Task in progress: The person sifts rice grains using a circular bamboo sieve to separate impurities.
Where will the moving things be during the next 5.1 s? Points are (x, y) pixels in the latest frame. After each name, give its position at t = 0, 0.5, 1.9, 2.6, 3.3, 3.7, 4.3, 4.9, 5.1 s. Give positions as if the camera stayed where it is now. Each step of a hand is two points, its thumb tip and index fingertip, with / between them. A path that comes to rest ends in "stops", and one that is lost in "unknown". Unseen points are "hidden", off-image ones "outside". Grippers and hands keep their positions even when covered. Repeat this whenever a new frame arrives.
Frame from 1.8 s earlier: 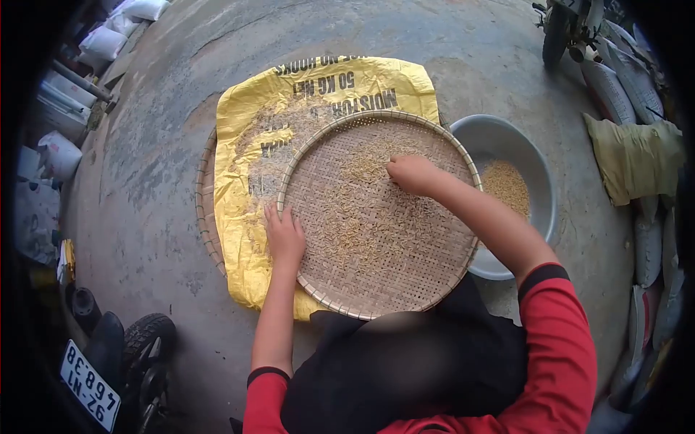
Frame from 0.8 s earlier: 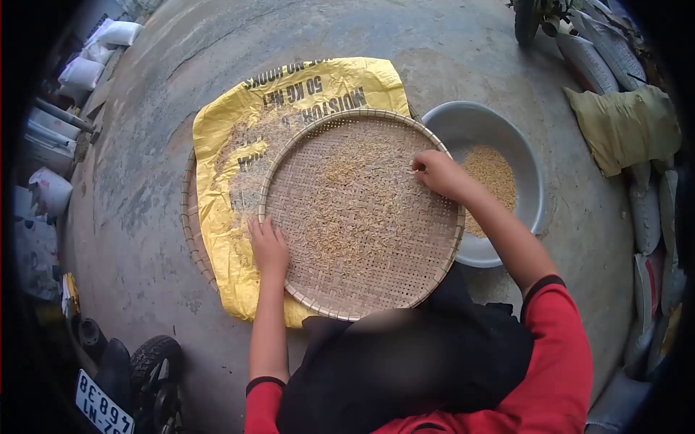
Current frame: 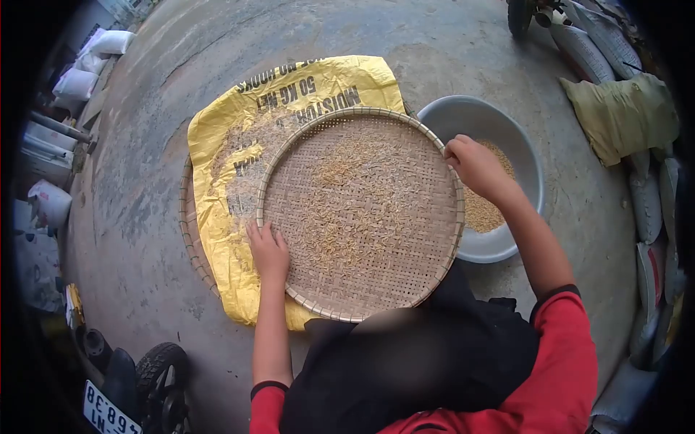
pinch of rice grains: (446, 156) (426, 192) (465, 166) (436, 190) (409, 212) (407, 213) (409, 214) hidden hidden
right hand: (451, 161)/(450, 161) (434, 197)/(430, 194) (470, 176)/(474, 167) (459, 175)/(465, 171) (414, 219)/(412, 211) (411, 218)/(413, 213) (414, 216)/(416, 211) (439, 201)/(439, 190) (414, 214)/(413, 208)

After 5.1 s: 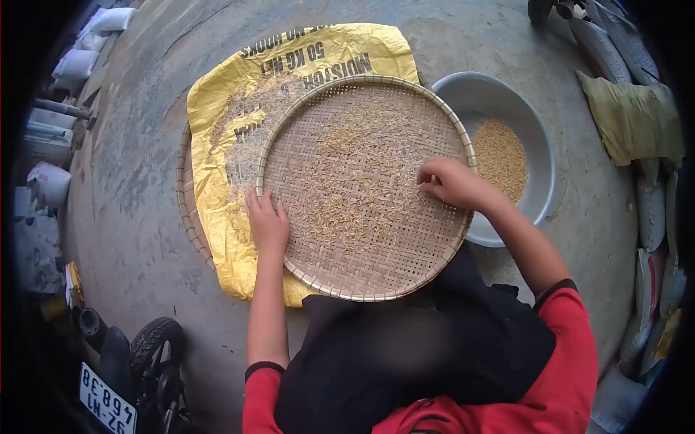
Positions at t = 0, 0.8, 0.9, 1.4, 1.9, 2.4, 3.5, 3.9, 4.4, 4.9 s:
pinch of rice grains: hidden hidden hidden (431, 186) (422, 190) (413, 194) (415, 220) (414, 215) (420, 212) (426, 208)
right hand: (425, 189)/(424, 183) (500, 154)/(510, 146) (481, 162)/(486, 151) (434, 189)/(437, 185) (494, 170)/(494, 166) (416, 198)/(418, 194) (417, 225)/(420, 216) (418, 220)/(421, 214) (476, 176)/(473, 166) (428, 214)/(432, 209)

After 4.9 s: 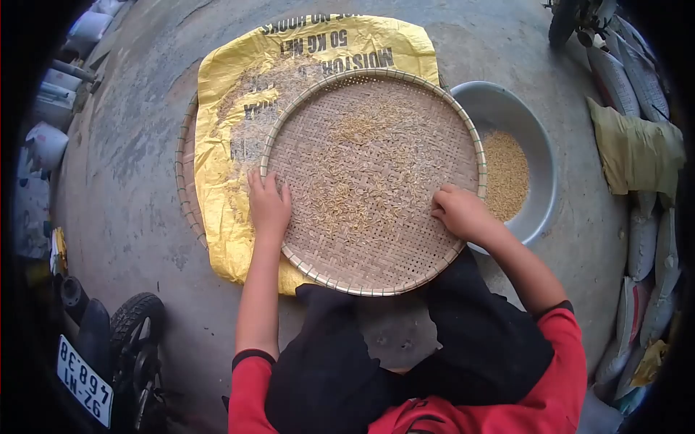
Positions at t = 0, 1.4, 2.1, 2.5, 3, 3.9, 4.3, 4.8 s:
pinch of rice grains: (433, 208) (492, 183) (430, 200) (428, 198) (426, 196) (500, 175) (421, 198) (420, 200)
right hand: (435, 214)/(439, 210) (495, 188)/(500, 184) (433, 204)/(435, 199) (490, 182)/(487, 172) (428, 200)/(430, 194) (498, 179)/(500, 174) (425, 200)/(425, 196) (422, 205)/(427, 201)

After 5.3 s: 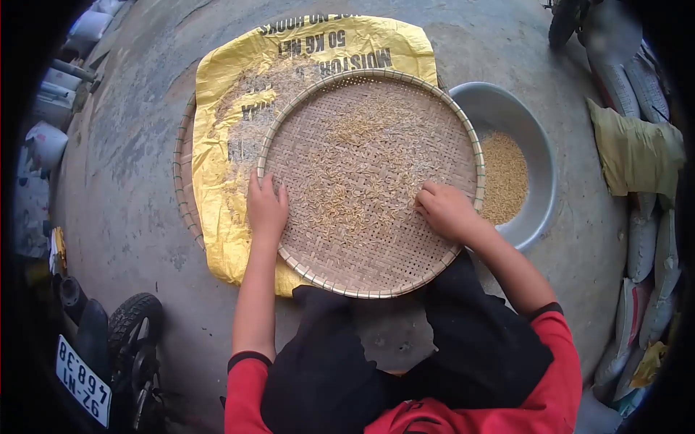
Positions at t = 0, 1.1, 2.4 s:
pinch of rice grains: (417, 205) (414, 199) (429, 191)
right hand: (421, 209)/(425, 204) (417, 201)/(419, 198) (431, 192)/(436, 189)

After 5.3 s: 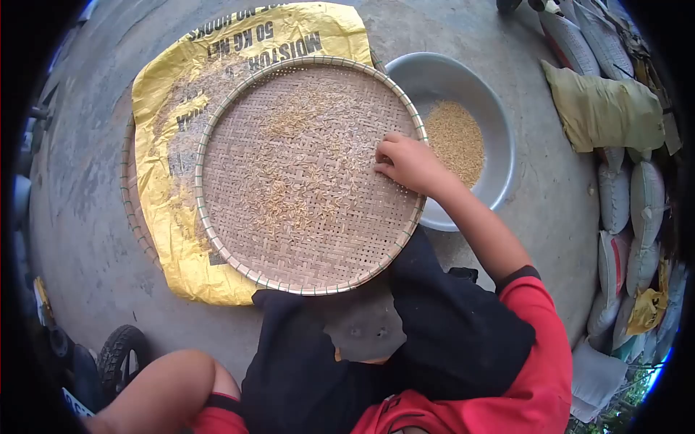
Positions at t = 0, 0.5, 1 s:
pinch of rice grains: (377, 163) (449, 126) (371, 149)
right hand: (381, 167)/(384, 162) (450, 128)/(456, 124) (375, 153)/(374, 148)

